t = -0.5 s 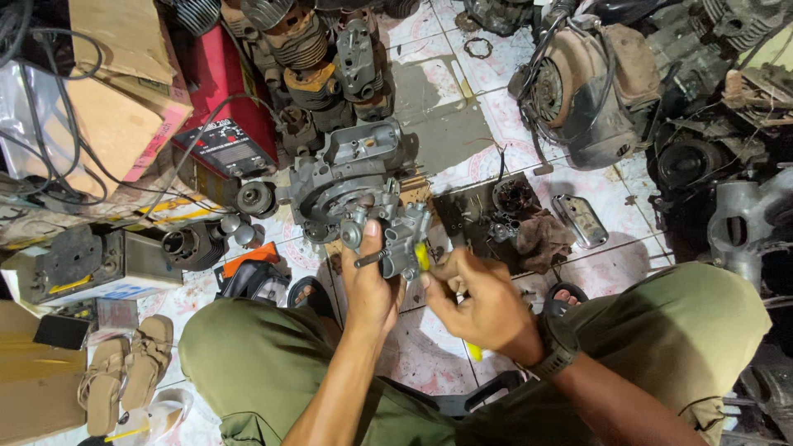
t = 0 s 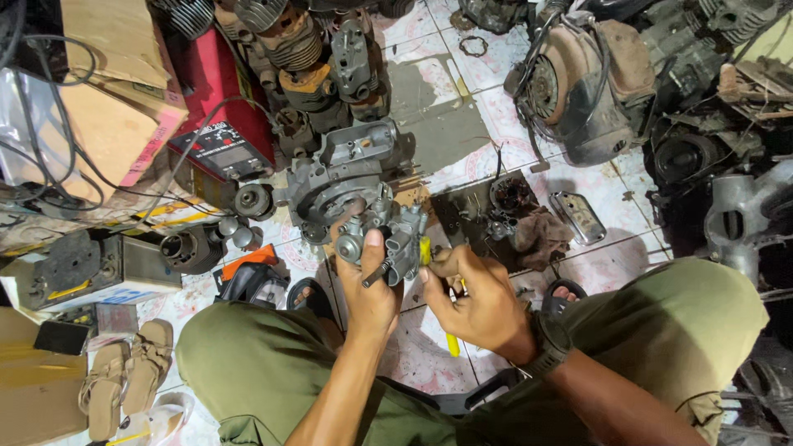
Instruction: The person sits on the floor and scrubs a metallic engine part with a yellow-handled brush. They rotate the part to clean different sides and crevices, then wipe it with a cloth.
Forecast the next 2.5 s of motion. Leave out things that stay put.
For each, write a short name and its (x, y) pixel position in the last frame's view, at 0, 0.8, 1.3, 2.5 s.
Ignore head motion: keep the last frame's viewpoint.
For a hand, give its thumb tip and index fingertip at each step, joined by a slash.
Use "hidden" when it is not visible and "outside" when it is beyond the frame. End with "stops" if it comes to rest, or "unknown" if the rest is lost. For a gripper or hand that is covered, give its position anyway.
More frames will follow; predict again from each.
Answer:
yellow-handled brush: (440, 297) (454, 244) (450, 243) (470, 246)
left hand: (365, 236)/(356, 215) (389, 247)/(360, 224) (399, 246)/(367, 226) (401, 252)/(371, 226)
right hand: (428, 277)/(438, 283) (451, 259)/(457, 256) (451, 257)/(449, 255) (477, 253)/(467, 250)

